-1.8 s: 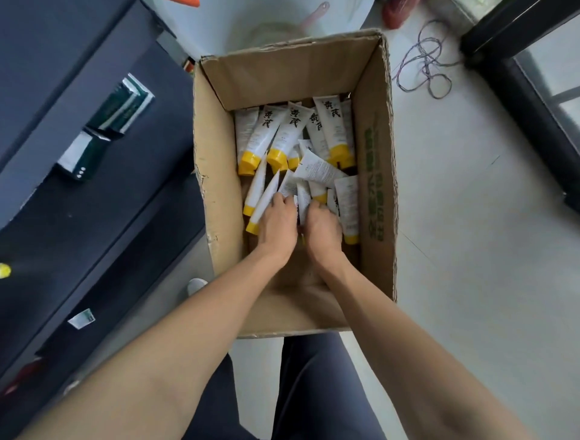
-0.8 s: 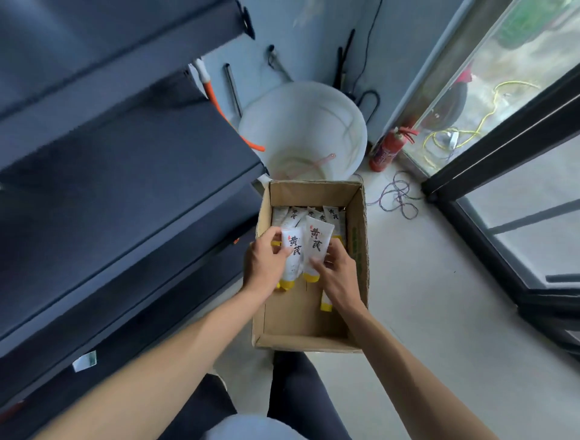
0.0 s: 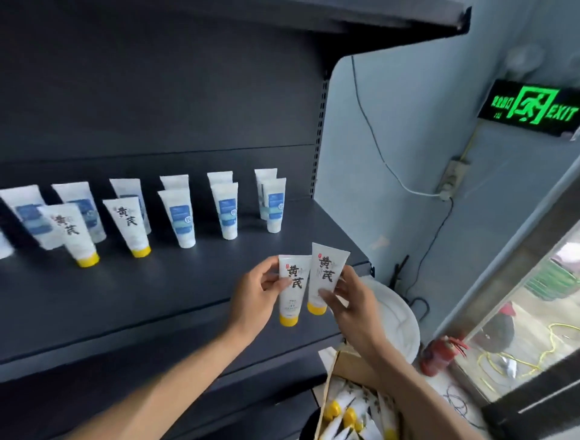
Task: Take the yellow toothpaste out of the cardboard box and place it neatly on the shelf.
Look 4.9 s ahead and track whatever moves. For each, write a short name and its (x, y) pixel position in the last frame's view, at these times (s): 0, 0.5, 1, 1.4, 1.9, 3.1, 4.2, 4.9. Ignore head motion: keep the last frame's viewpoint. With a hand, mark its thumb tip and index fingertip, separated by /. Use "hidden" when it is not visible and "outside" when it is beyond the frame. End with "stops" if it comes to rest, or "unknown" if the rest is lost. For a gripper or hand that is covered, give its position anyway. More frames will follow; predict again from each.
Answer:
white toothpaste tube with yellow cap: (292, 289) (138, 246) outside outside outside outside outside outside
white toothpaste tube with yellow cap: (324, 278) (200, 235) (58, 237) outside (3, 244) stops
left hand: (289, 280)/(291, 266) (141, 236)/(143, 218) outside outside outside outside outside outside
right hand: (324, 291)/(325, 274) (204, 248)/(199, 227) (59, 252)/(55, 231) (4, 261)/outside (12, 255)/(9, 248) outside outside outside

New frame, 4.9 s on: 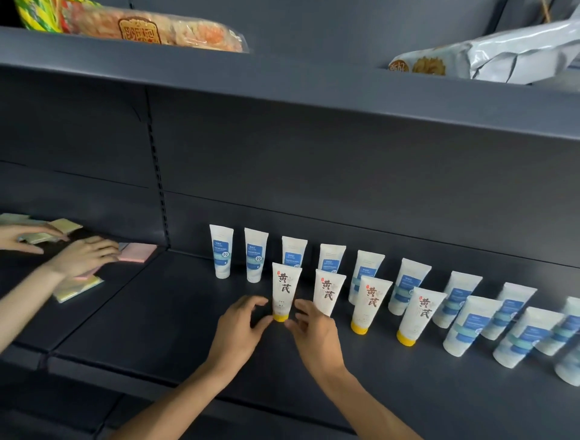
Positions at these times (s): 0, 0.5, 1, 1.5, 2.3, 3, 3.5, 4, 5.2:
left hand: (273, 320)/(268, 302) (330, 348)/(331, 311) (492, 426)/(496, 381) outside outside outside outside outside outside
right hand: (289, 320)/(294, 303) (359, 358)/(365, 323) outside/(554, 408) outside outside outside outside outside outside

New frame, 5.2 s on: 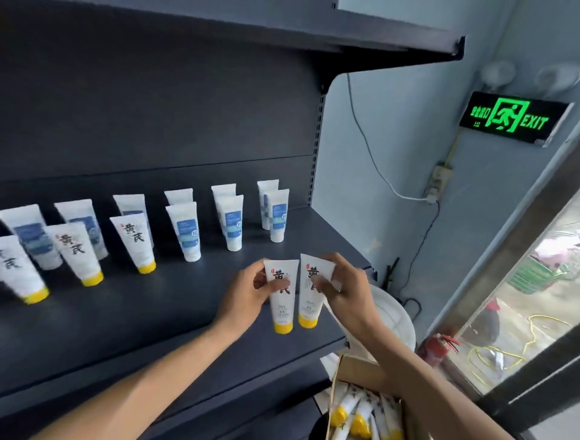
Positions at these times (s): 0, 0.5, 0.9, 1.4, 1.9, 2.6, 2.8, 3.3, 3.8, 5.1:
white toothpaste tube with yellow cap: (282, 295) (139, 275) (14, 293) outside outside outside outside outside outside outside
white toothpaste tube with yellow cap: (313, 290) (196, 271) (99, 280) outside outside outside outside outside outside outside
left hand: (288, 281)/(285, 276) (147, 254)/(144, 245) (25, 270)/(21, 258) outside outside outside outside outside outside outside
right hand: (316, 278)/(314, 270) (193, 255)/(186, 240) (86, 262)/(74, 249) outside outside outside outside outside outside outside

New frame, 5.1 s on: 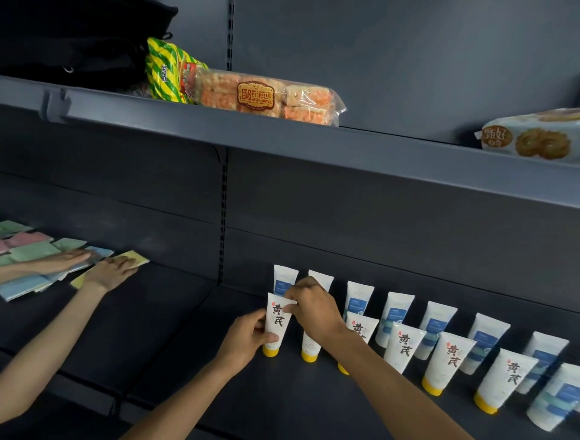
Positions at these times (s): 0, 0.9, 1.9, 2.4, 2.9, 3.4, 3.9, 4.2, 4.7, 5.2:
left hand: (276, 338)/(280, 314) (302, 312)/(296, 276) outside outside outside outside outside outside outside outside
right hand: (285, 304)/(286, 292) (334, 315)/(335, 286) outside outside outside outside outside outside outside outside

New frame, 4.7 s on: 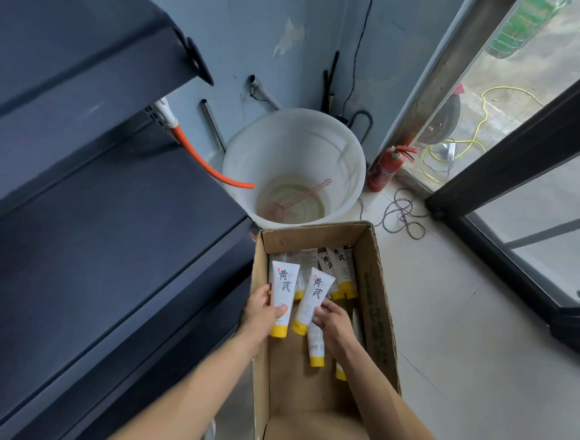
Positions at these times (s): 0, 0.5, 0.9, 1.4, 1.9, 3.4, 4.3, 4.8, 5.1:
white toothpaste tube with yellow cap: (283, 298) (283, 281) (226, 228) hidden hidden hidden outside outside outside
white toothpaste tube with yellow cap: (313, 300) (327, 278) (304, 169) hidden hidden outside stops
left hand: (283, 309)/(278, 286) (290, 302)/(275, 265) (210, 288)/(185, 196) unknown
right hand: (315, 313)/(309, 305) (324, 285)/(313, 273) (277, 165)/(266, 134) unknown

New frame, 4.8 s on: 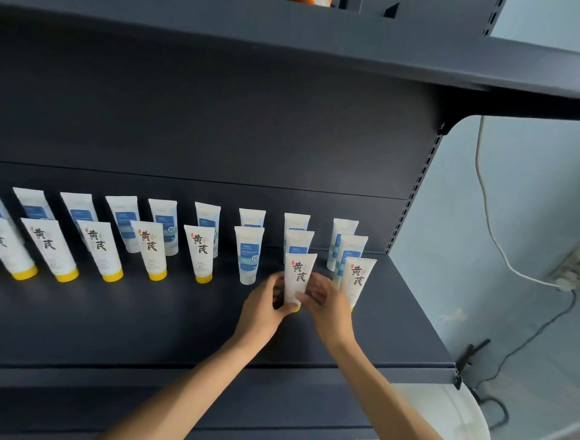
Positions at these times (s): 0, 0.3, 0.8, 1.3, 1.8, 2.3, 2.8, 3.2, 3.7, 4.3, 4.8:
white toothpaste tube with yellow cap: outside outside outside outside outside outside outside outside outside (379, 414) (251, 332)
white toothpaste tube with yellow cap: hidden hidden outside outside outside outside outside outside outside (432, 425) (312, 326)
left hand: (300, 305)/(289, 275) (292, 324)/(283, 292) (390, 417)/(399, 386) outside outside outside outside outside outside (378, 414)/(376, 395) (258, 334)/(261, 308)
right hand: (299, 296)/(304, 277) (326, 331)/(335, 300) (426, 432)/(431, 401) outside outside outside outside outside outside (423, 423)/(431, 413) (306, 330)/(312, 312)

